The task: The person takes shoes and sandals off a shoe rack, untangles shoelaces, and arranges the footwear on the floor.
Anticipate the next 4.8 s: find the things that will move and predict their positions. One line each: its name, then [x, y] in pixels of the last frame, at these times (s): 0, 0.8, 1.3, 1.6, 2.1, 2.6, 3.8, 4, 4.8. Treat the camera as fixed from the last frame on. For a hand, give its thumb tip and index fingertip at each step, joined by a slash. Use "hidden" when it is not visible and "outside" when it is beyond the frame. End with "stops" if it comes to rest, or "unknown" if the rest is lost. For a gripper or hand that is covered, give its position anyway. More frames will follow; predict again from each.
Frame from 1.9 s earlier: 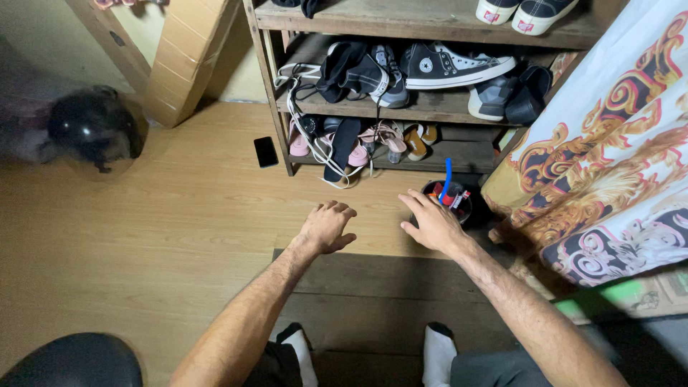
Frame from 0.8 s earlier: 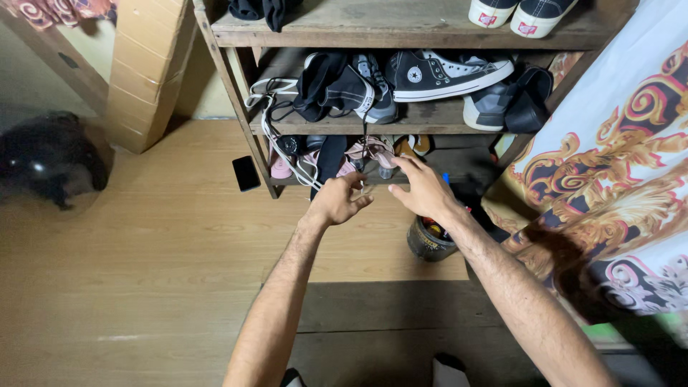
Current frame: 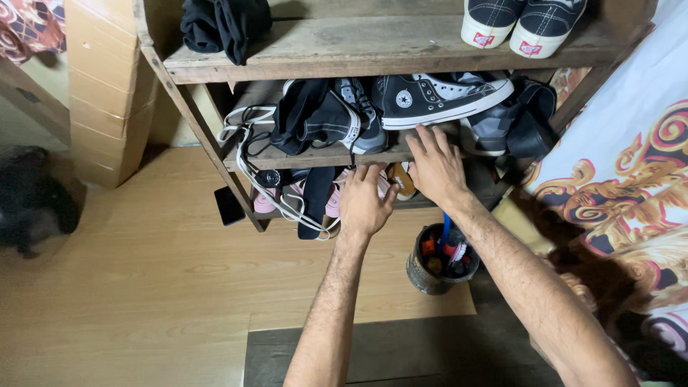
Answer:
black high-top sneaker without laces: [441, 101] [434, 100] [433, 102] [426, 124] [415, 154] [390, 195] [369, 268] [370, 285] [345, 290]
left hand: [396, 187]/[384, 166] [405, 176]/[390, 162] [404, 168]/[387, 160] [390, 156]/[371, 152] [396, 173]/[388, 168] [368, 202]/[370, 199] [366, 303]/[342, 286] [365, 322]/[354, 306] [344, 318]/[340, 304]
right hand: [413, 170]/[411, 139] [420, 132]/[410, 108] [424, 134]/[409, 112] [426, 158]/[412, 140] [427, 187]/[408, 174] [433, 218]/[414, 194] [382, 285]/[395, 257] [379, 304]/[390, 274] [366, 325]/[365, 305]

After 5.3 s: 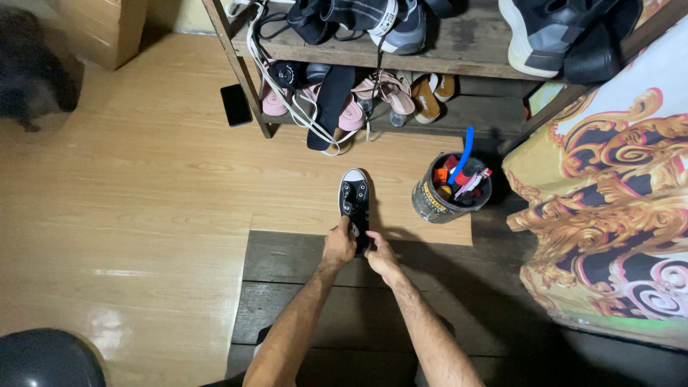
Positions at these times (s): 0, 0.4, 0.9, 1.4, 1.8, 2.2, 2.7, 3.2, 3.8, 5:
black high-top sneaker without laces: [355, 207] [355, 208] [365, 205] [375, 219] stops
black bucket of tools with blue tube: [453, 188] [453, 188] [461, 186] [459, 185] [458, 182] [462, 188] [496, 198] [514, 206] [513, 205] [516, 212]
black slide sandal: [600, 43] [600, 43] [600, 43] [600, 43] [600, 43] [600, 43] [600, 43] [600, 43] [600, 43] [624, 13]
left hand: [351, 232]/[348, 224] [357, 235]/[351, 234] [393, 225]/[386, 215] [440, 215]/[440, 180] [448, 217]/[447, 184] [446, 202]/[448, 194] [478, 211]/[480, 204] [496, 220]/[496, 213] [491, 224]/[492, 204] [563, 90]/[567, 58]
right hand: [365, 252]/[366, 232] [367, 251]/[369, 235] [455, 208]/[451, 199] [485, 219]/[489, 192] [473, 217]/[477, 199] [475, 217]/[478, 209] [508, 229]/[513, 221] [523, 240]/[529, 230] [540, 228]/[547, 220] [610, 35]/[668, 22]

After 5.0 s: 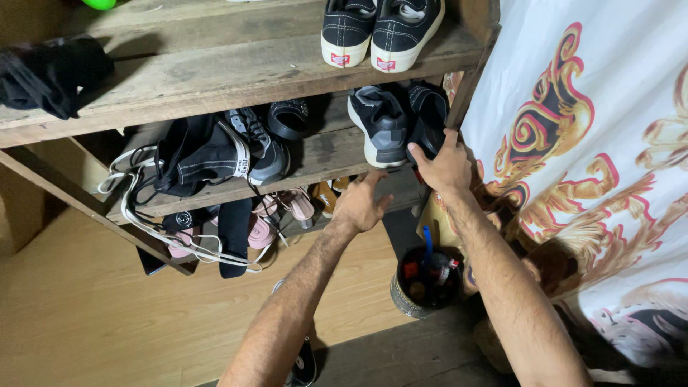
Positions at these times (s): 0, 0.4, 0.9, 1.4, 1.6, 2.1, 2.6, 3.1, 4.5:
black slide sandal: [428, 118] [428, 123] [436, 128] [472, 130] [480, 146] [444, 193] [407, 240] [357, 269] [352, 277]
left hand: [390, 198]/[385, 174] [388, 205]/[382, 180] [389, 223]/[385, 204] [404, 251]/[397, 229] [413, 262]/[404, 239] [426, 294]/[413, 269] [396, 294]/[389, 278] [359, 285]/[373, 287] [357, 302]/[346, 289]
right hand: [411, 148]/[447, 129] [416, 145]/[444, 133] [435, 143]/[459, 137] [483, 147]/[502, 147] [499, 167]/[514, 173] [466, 230]/[488, 218] [426, 291]/[452, 251] [370, 332]/[397, 284] [350, 313]/[370, 274]

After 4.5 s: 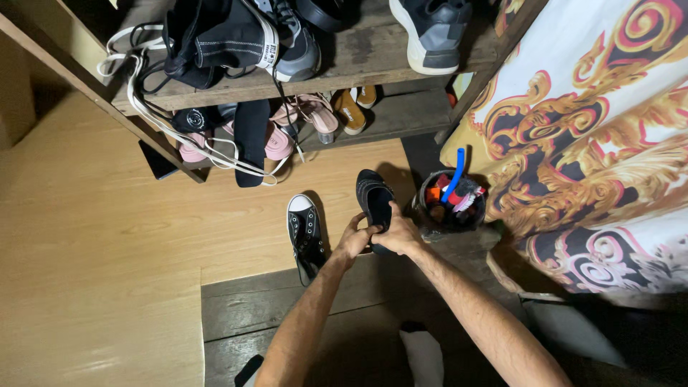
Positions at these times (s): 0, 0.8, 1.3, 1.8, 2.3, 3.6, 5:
tan sandal with pale cross straps: [349, 112] [349, 112] [349, 112] [349, 112] [349, 112] [348, 106] [356, 136]
left hand: [380, 228]/[366, 214] [379, 229]/[369, 213] [386, 231]/[374, 213] [384, 234]/[374, 216] [378, 229]/[374, 221] [345, 155]/[346, 155] [357, 152]/[351, 158]
right hand: [373, 238]/[396, 200] [374, 239]/[393, 212] [381, 239]/[398, 214] [380, 243]/[395, 215] [381, 236]/[389, 224] [348, 133]/[365, 113] [356, 177]/[369, 158]

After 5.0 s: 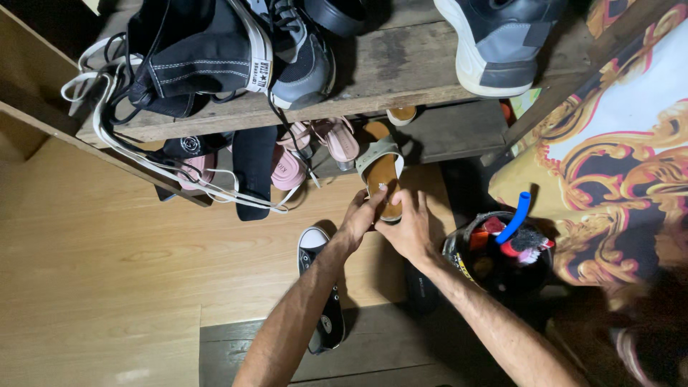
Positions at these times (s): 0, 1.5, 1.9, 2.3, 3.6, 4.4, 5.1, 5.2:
tan sandal with pale cross straps: [381, 172] [368, 271] [366, 271] [363, 287] stops
pink strappy heeled sandal: [339, 140] [339, 140] [339, 140] [339, 140] [344, 150] [356, 208] [329, 273] [330, 273]
left hand: [381, 188]/[374, 191] [367, 301]/[358, 294] [364, 297]/[356, 289] [350, 260]/[348, 252] [331, 236]/[329, 229] [329, 296]/[323, 280] [329, 321]/[324, 298] [329, 323]/[324, 298]
right hand: [378, 221]/[397, 200] [367, 298]/[383, 266] [371, 293]/[380, 287] [356, 212]/[365, 201] [355, 163]/[357, 156] [401, 215]/[392, 216] [354, 307]/[352, 296] [354, 309]/[352, 298]

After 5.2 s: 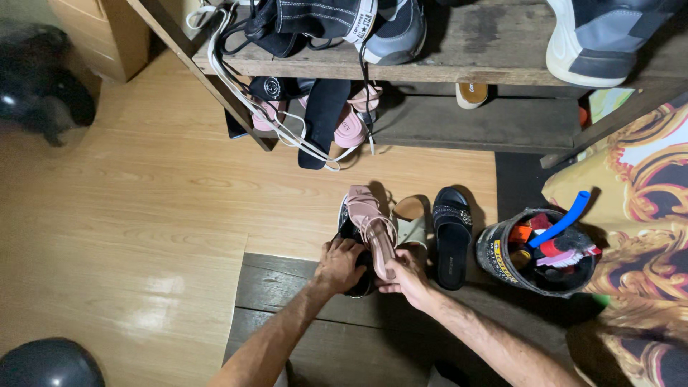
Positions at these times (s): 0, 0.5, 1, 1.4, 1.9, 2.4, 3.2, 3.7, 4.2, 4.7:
black wide-strap sandal: [272, 29] [272, 29] [272, 29] [272, 29] [272, 29] [272, 29] outside outside [242, 33] [228, 40]
left hand: [364, 270]/[363, 247] [351, 277]/[364, 232] [368, 279]/[378, 233] [366, 278]/[373, 236] [360, 259]/[365, 226] [331, 174]/[331, 152] [268, 87]/[266, 81] [274, 91]/[273, 80] [234, 75]/[269, 85] [248, 85]/[271, 96]
right hand: [388, 264]/[387, 256] [382, 275]/[387, 265] [384, 283]/[395, 276] [387, 286]/[395, 281] [391, 231]/[395, 222] [353, 150]/[354, 134] [262, 48]/[248, 6] [260, 16]/outside [241, 18]/[267, 7] [230, 35]/[252, 21]

